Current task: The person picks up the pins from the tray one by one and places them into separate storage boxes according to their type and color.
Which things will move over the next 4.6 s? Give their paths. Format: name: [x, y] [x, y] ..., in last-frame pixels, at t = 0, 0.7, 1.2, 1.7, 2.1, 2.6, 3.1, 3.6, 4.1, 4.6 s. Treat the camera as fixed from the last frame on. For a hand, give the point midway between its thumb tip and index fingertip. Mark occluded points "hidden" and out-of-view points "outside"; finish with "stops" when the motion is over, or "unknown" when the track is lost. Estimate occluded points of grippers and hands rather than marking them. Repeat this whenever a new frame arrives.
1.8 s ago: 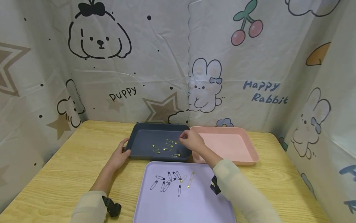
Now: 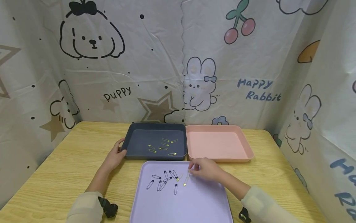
gold safety pin: [189, 175] [188, 174] hidden hidden hidden [192, 161] [185, 151] [178, 138] [175, 132] [170, 131]
right hand: [189, 168] [191, 171] [195, 170] [195, 166] [194, 166] [193, 162] [190, 152] [182, 140] [178, 134] [174, 133]

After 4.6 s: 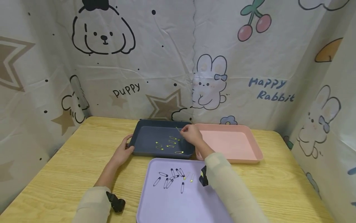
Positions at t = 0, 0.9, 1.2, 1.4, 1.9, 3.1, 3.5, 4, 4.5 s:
right hand: [181, 132] [183, 132] [182, 131] [182, 130] [184, 134] [191, 150] [192, 157] [192, 167] [194, 171]

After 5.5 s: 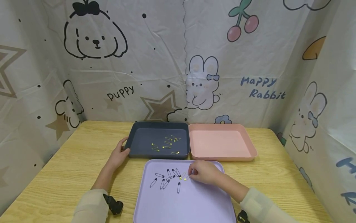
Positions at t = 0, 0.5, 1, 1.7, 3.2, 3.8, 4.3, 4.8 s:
gold safety pin: [187, 177] [187, 177] [186, 165] [164, 147] [147, 143] [147, 144] [148, 149] [148, 149]
right hand: [189, 174] [192, 173] [189, 162] [169, 147] [151, 144] stops

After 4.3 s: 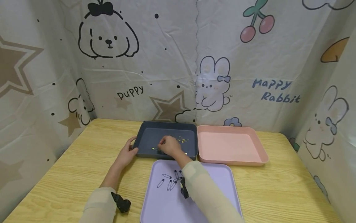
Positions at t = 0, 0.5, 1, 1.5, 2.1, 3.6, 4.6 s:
right hand: [160, 145] [161, 144] [163, 145] [168, 147] [178, 155] [193, 173] [194, 174]

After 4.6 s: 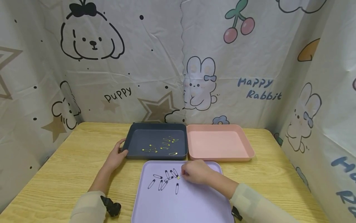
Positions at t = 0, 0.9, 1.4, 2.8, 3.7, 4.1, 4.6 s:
gold safety pin: [181, 176] [188, 167] [181, 153] [161, 136] [156, 137] [155, 141] [155, 142]
right hand: [184, 173] [189, 166] [185, 154] [164, 137] [159, 138] stops

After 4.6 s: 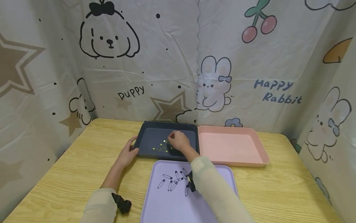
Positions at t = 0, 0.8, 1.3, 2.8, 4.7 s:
left hand: [138, 141] [139, 141] [139, 141] [139, 141] [148, 148]
right hand: [169, 137] [176, 134] [183, 130] [243, 134] [260, 144]

